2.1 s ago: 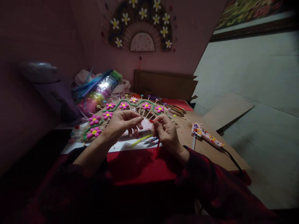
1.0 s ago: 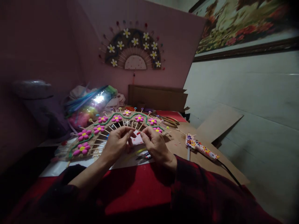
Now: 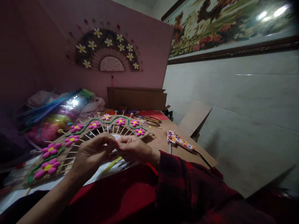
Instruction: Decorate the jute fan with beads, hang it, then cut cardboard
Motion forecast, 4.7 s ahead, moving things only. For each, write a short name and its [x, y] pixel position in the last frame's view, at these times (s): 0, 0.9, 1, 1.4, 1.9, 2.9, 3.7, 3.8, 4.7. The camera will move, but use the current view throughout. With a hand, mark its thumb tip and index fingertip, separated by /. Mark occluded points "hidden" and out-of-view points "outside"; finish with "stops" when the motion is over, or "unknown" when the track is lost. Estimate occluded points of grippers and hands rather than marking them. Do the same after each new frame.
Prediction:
left hand: [116, 145]/[117, 146] [116, 141]/[116, 142] [116, 141]/[116, 143] [115, 148]/[113, 150] [115, 142]/[114, 146] [112, 149]/[114, 153] [118, 140]/[117, 142] stops

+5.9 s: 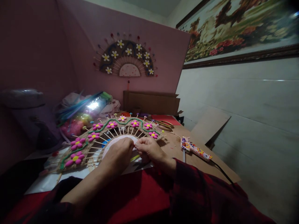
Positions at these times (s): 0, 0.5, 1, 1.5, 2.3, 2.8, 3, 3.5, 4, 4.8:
left hand: [133, 144]/[132, 151] [134, 140]/[132, 143] [133, 140]/[133, 142] [131, 146]/[131, 148] [131, 144]/[131, 147] [136, 138]/[134, 139] [134, 139]/[133, 141] [133, 144]/[133, 147] [133, 143]/[131, 147] [132, 145]/[132, 149]
right hand: [133, 143]/[139, 147] [134, 140]/[137, 146] [134, 140]/[137, 145] [131, 145]/[137, 147] [132, 143]/[137, 146] [134, 139]/[136, 142] [133, 140]/[136, 144] [133, 144]/[138, 146] stops

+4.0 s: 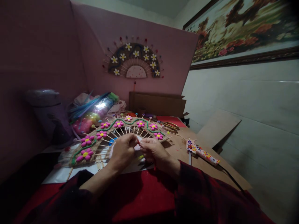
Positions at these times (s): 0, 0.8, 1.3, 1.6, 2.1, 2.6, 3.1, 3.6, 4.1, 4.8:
red pipe cleaner: [139, 144] [140, 145] [146, 135] [153, 141] [157, 149] [156, 152] [155, 153] stops
left hand: [139, 142]/[137, 146] [138, 145]/[137, 148] [134, 134]/[132, 137] [140, 138]/[139, 140] [143, 143]/[144, 145] [147, 146]/[150, 150] [148, 148]/[153, 153] [147, 147]/[151, 152] stops

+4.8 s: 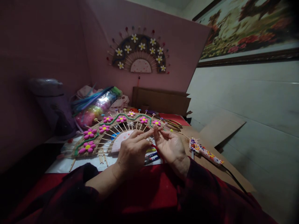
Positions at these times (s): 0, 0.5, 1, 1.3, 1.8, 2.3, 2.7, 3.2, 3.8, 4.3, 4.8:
red pipe cleaner: [156, 149] [156, 147] [156, 148] [156, 149] [156, 148] [156, 147] [155, 146] [156, 149] [155, 146] [155, 146] [147, 134]
left hand: [149, 143]/[153, 147] [148, 143]/[153, 146] [148, 142]/[153, 146] [150, 145]/[155, 148] [149, 143]/[155, 146] [149, 142]/[154, 146] [150, 143]/[154, 147] [151, 144]/[156, 149] [150, 143]/[154, 146] [150, 143]/[154, 146] [144, 135]/[145, 136]
right hand: [161, 131]/[164, 127] [161, 132]/[163, 126] [161, 131]/[163, 126] [161, 131]/[164, 126] [161, 132]/[163, 126] [162, 131]/[163, 126] [162, 131]/[164, 125] [161, 131]/[164, 126] [162, 131]/[165, 125] [162, 130]/[165, 125] [151, 131]/[150, 133]

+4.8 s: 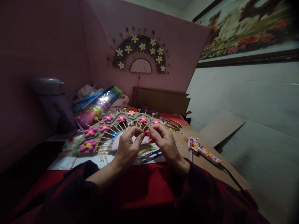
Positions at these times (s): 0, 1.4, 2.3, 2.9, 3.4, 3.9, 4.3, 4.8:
red pipe cleaner: [147, 133] [147, 137] [147, 134] [147, 136] [143, 133] [144, 138] [146, 136] [146, 136]
left hand: [144, 133]/[144, 135] [149, 138]/[145, 140] [145, 137]/[148, 137] [144, 138]/[145, 142] [146, 133]/[143, 137] [142, 139]/[143, 145] [149, 136]/[146, 139] [148, 136]/[147, 137]
right hand: [151, 129]/[150, 132] [146, 136]/[149, 140] [147, 137]/[146, 141] [148, 140]/[150, 145] [147, 137]/[145, 140] [147, 140]/[145, 143] [146, 137]/[148, 141] [146, 140]/[148, 144]

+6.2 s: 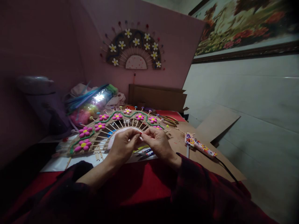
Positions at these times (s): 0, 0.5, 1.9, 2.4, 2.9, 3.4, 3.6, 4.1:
right hand: [142, 135]/[144, 139] [141, 133]/[142, 137] [141, 142]/[140, 146] [141, 135]/[142, 139] [141, 138]/[140, 140] [141, 137]/[140, 138] [142, 138]/[142, 140] [143, 135]/[144, 138]

